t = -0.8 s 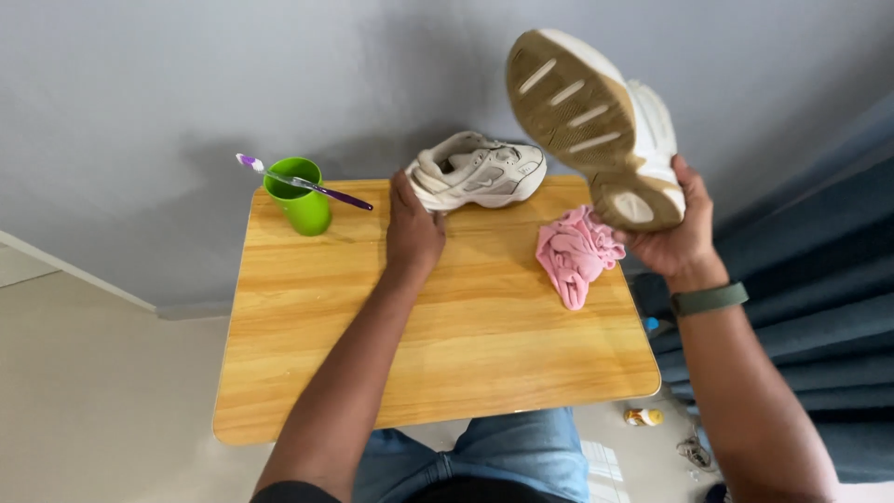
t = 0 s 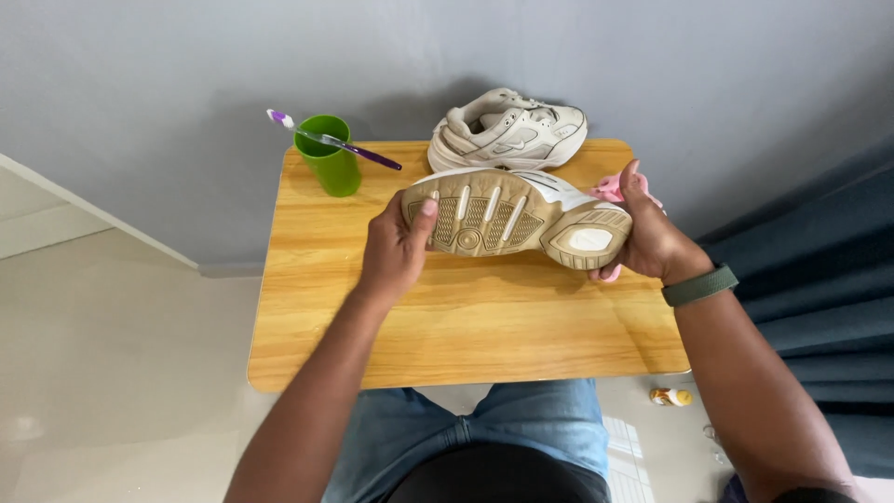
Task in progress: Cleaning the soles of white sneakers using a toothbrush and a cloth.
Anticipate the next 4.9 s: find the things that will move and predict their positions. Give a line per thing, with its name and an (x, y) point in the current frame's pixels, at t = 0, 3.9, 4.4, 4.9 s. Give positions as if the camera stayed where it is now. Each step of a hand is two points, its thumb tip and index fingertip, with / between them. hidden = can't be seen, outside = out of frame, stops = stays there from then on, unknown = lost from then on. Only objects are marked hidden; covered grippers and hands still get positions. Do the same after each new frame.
white sneaker with tan sole: (514, 217) (495, 200) (495, 200) (507, 213)
left hand: (428, 202)/(432, 209) (501, 262)/(506, 194) (570, 280)/(597, 243) (438, 260)/(411, 186)
right hand: (637, 159)/(577, 205) (514, 264)/(508, 185) (687, 155)/(557, 155) (581, 237)/(587, 208)

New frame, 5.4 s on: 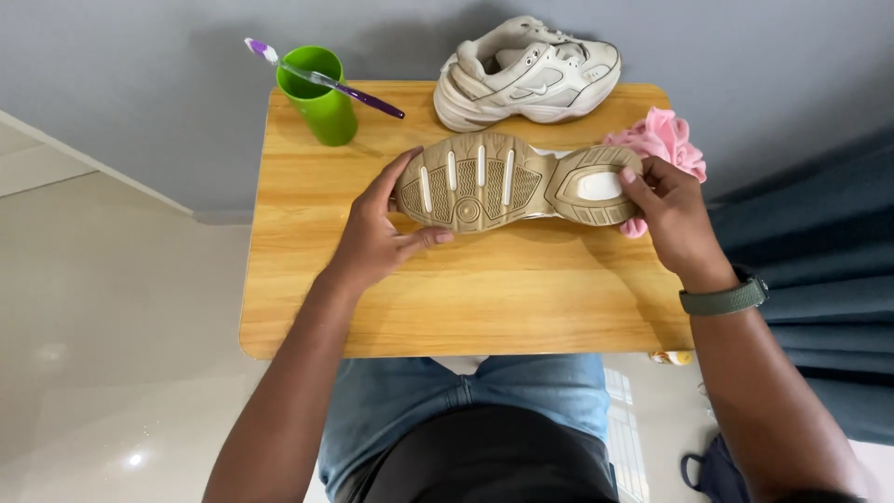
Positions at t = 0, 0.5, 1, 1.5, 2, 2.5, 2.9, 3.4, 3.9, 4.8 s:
white sneaker with tan sole: (517, 182) (501, 178) (524, 178) (534, 150) (534, 148) (532, 162) (532, 168) (532, 173) (535, 172) (502, 182)
left hand: (452, 238)/(417, 146) (458, 228)/(421, 136) (487, 194)/(472, 104) (490, 143)/(486, 79) (477, 144)/(479, 93) (505, 155)/(441, 92) (493, 154)/(465, 110) (495, 153)/(460, 116) (495, 163)/(465, 126) (458, 186)/(456, 148)
right hand: (624, 169)/(618, 181) (592, 197)/(590, 202) (546, 285)/(605, 170) (511, 255)/(586, 189) (503, 255)/(585, 193) (566, 214)/(609, 170) (574, 222)/(610, 170) (571, 230)/(603, 169) (568, 231)/(605, 163) (532, 158)/(528, 121)

